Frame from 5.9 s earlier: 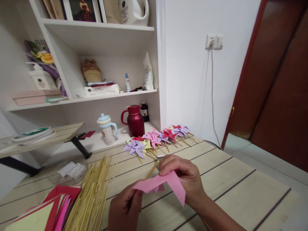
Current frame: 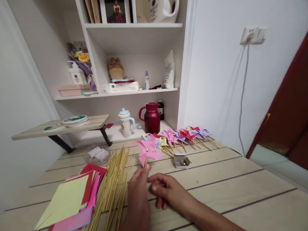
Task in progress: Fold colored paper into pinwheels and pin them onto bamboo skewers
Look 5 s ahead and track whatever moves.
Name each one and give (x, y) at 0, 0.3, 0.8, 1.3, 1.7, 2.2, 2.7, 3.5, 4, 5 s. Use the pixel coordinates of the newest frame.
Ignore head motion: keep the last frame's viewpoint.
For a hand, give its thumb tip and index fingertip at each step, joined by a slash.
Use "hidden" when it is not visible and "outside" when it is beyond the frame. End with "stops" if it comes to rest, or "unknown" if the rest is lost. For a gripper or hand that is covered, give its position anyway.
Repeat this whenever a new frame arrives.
pink paper pinwheel on a bamboo skewer: (148, 151) (145, 149) (149, 151) (148, 152) (147, 153) (146, 155) (145, 155) (145, 155) (152, 147) (142, 150)
left hand: (150, 165)/(150, 167) (150, 163)/(151, 165) (154, 165)/(156, 170) (149, 164)/(152, 168) (149, 164)/(150, 168) (146, 166)/(147, 173) (142, 163)/(142, 170) (126, 161)/(132, 162) (153, 164)/(156, 168) (152, 165)/(153, 166)
right hand: (150, 186)/(149, 184) (147, 188)/(146, 188) (148, 187)/(154, 193) (150, 189)/(154, 193) (151, 189)/(154, 193) (151, 192)/(155, 194) (151, 192)/(154, 195) (151, 192)/(156, 194) (156, 183)/(160, 186) (156, 185)/(159, 185)

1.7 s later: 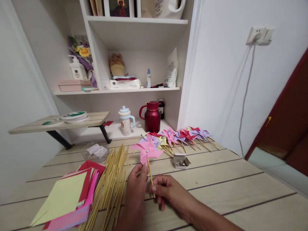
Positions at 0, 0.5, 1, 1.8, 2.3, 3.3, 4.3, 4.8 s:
pink paper pinwheel on a bamboo skewer: (147, 152) (145, 154) (145, 154) (145, 154) (152, 146) (142, 149) (150, 139) (186, 128)
left hand: (149, 163)/(149, 167) (146, 165)/(146, 172) (141, 162)/(142, 169) (125, 160)/(131, 160) (153, 164)/(155, 168) (152, 164)/(152, 165) (152, 164)/(156, 164) (154, 163)/(156, 168)
right hand: (150, 189)/(153, 192) (150, 191)/(153, 193) (150, 192)/(153, 194) (150, 192)/(154, 194) (155, 182)/(159, 186) (155, 185)/(158, 184) (162, 171)/(166, 177) (197, 151)/(199, 153)

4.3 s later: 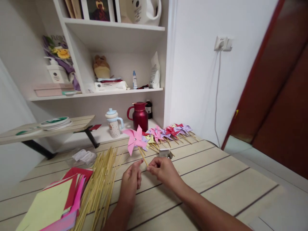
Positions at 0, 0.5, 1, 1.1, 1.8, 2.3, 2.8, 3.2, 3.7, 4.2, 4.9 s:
pink paper pinwheel on a bamboo skewer: (136, 139) (169, 126) (166, 131) (165, 132) (164, 135) stops
pale yellow paper square with diagonal cuts: (46, 205) (46, 205) (46, 205) (46, 205) (46, 205) (46, 205) (46, 205) (46, 205) (42, 213) (42, 211) (28, 204)
left hand: (137, 162)/(142, 162) (140, 161)/(142, 166) (142, 162)/(144, 168) (143, 163)/(145, 168) (143, 164)/(147, 170) (142, 173)/(149, 174) (62, 219)/(70, 194) outside/(66, 202) (43, 230)/(58, 201) (49, 227)/(59, 200) (41, 200)/(49, 195)
right hand: (148, 167)/(151, 172) (179, 145)/(180, 148) unknown

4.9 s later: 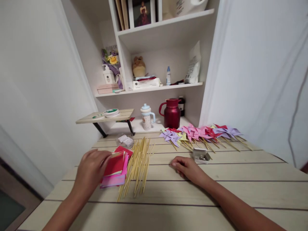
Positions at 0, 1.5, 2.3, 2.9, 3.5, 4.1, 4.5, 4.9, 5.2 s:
pale yellow paper square with diagonal cuts: (110, 156) (190, 194) (184, 191) (181, 161) (184, 162) (175, 151) (184, 157) (181, 162) (171, 150)
left hand: (112, 157)/(114, 156) (183, 194)/(175, 178) (179, 193)/(171, 172) (182, 161)/(172, 146) (180, 156)/(183, 157) (174, 153)/(176, 153) (178, 154)/(182, 153) (178, 155)/(183, 153) (167, 147)/(170, 144)
right hand: (173, 164)/(175, 170) (193, 189)/(192, 178) (187, 191)/(180, 175) (187, 157)/(185, 141) (188, 153)/(187, 141) (194, 145)/(188, 140) (188, 150)/(187, 152) (186, 153)/(183, 150) (191, 152)/(191, 137)

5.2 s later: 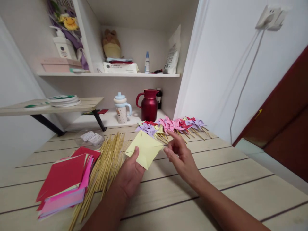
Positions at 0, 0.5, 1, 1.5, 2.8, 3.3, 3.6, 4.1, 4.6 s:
pale yellow paper square with diagonal cuts: (144, 149) (139, 148) (143, 149) (145, 150) (149, 153) (145, 156) (151, 158) (154, 158) (161, 149)
left hand: (141, 146)/(145, 140) (135, 145)/(140, 139) (137, 147)/(144, 141) (138, 147)/(146, 143) unknown
right hand: (166, 149)/(166, 132) (154, 167)/(145, 159) (155, 163)/(146, 156) (153, 158)/(152, 160) (154, 157)/(155, 163) (158, 153)/(159, 144) (156, 160)/(154, 143) (155, 158)/(156, 158) (165, 145)/(162, 144)

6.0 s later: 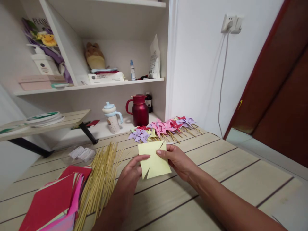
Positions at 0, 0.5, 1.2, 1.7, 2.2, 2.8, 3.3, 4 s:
pale yellow paper square with diagonal cuts: (154, 159) (154, 161) (154, 163) (153, 162) (153, 164) (150, 163) (151, 164) (153, 149)
left hand: (145, 164)/(149, 157) (150, 170)/(151, 161) (151, 171)/(153, 165) (149, 169)/(151, 174) (150, 169)/(148, 172) (147, 168)/(147, 172) (147, 168)/(149, 172) (135, 157)/(139, 157)
right hand: (156, 153)/(154, 152) (156, 154)/(154, 153) (156, 156)/(153, 155) (154, 159)/(151, 157) (152, 161)/(150, 160) (151, 171)/(147, 162) (150, 165)/(147, 164) (154, 149)/(153, 151)

